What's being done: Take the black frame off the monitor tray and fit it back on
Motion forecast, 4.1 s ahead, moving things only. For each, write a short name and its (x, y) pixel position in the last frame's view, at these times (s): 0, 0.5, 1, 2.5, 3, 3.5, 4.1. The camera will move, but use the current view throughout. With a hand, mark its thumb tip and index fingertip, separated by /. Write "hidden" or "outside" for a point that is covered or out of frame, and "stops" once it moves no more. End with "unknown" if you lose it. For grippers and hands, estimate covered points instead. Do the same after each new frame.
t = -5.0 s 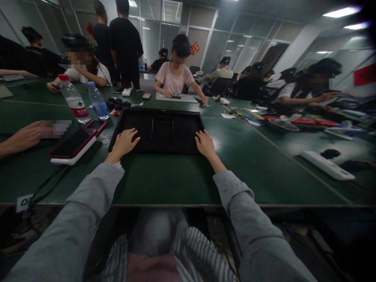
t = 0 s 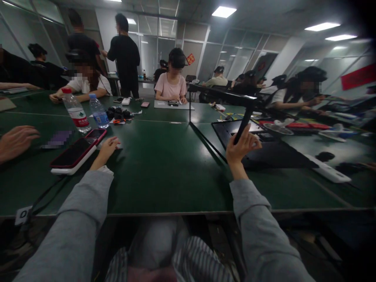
black rectangular bezel frame: (220, 121) (181, 121) (163, 135) (163, 141) (165, 121) (170, 115) (167, 135)
black plastic monitor tray: (257, 144) (257, 144) (257, 144) (257, 144) hidden hidden (162, 137)
left hand: (119, 140)/(117, 138) (129, 141)/(119, 132) (119, 142)/(121, 143) (136, 153)/(129, 152) (133, 143)/(127, 144) (133, 143)/(127, 143) (136, 150)/(130, 146)
right hand: (234, 136)/(244, 125) (223, 135)/(233, 124) unknown

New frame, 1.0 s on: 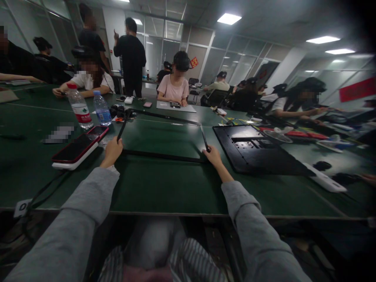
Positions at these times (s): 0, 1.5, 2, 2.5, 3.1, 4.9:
black rectangular bezel frame: (164, 136) (165, 142) (168, 122) (173, 116) (170, 136) (163, 138)
black plastic monitor tray: (257, 150) (257, 150) hidden hidden (164, 137) (163, 139)
left hand: (122, 140)/(123, 141) (138, 152)/(130, 151) (135, 142)/(129, 143) (135, 141)/(129, 141) (138, 149)/(132, 144) (119, 144)/(119, 139)

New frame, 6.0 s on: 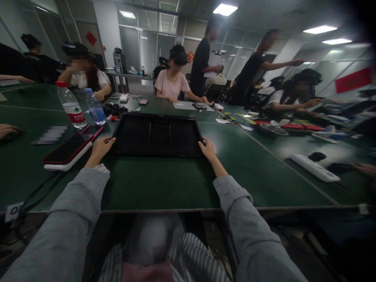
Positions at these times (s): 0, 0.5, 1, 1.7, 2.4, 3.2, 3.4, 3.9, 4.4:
black rectangular bezel frame: (158, 136) (157, 136) (158, 139) (159, 142) (176, 137) (252, 142) (254, 143) (249, 121) (188, 119)
black plastic monitor tray: (159, 136) (158, 137) (158, 140) (159, 143) (176, 137) (251, 142) stops
right hand: (198, 141)/(200, 137) (197, 142)/(201, 137) (198, 142)/(199, 136) (199, 142)/(200, 136) (212, 140)/(213, 133) (256, 159)/(278, 163) (259, 159)/(283, 164) (245, 139)/(262, 128) (227, 133)/(237, 122)

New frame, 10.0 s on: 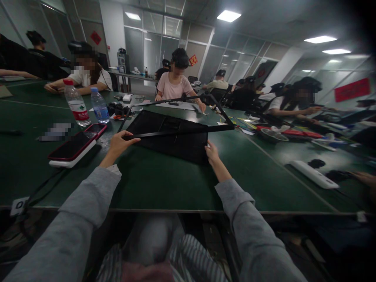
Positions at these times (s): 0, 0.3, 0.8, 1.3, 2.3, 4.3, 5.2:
black rectangular bezel frame: (177, 116) (175, 121) (168, 132) (166, 135) (165, 136) (254, 146) (196, 134)
black plastic monitor tray: hidden (167, 136) (166, 136) (166, 136) (166, 136) (254, 146) (253, 147)
left hand: (139, 139)/(132, 137) (140, 142)/(133, 139) (142, 147)/(134, 143) (137, 151)/(131, 148) (125, 138)/(123, 136) (117, 137)/(115, 137) (125, 135)/(118, 131)

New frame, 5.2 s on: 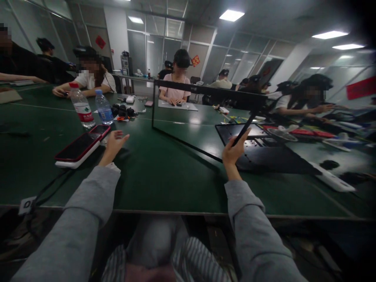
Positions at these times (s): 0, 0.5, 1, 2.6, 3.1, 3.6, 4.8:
black rectangular bezel frame: (200, 135) (170, 130) (170, 141) (172, 134) (171, 108) (168, 105) (170, 135)
black plastic monitor tray: (260, 148) (260, 148) (260, 148) (260, 148) (236, 141) (216, 136) (170, 135)
left hand: (128, 137)/(122, 133) (127, 136)/(125, 136) (129, 144)/(127, 143) (143, 147)/(137, 145) (138, 136)/(132, 138) (135, 135)/(130, 136) (141, 149)/(138, 146)

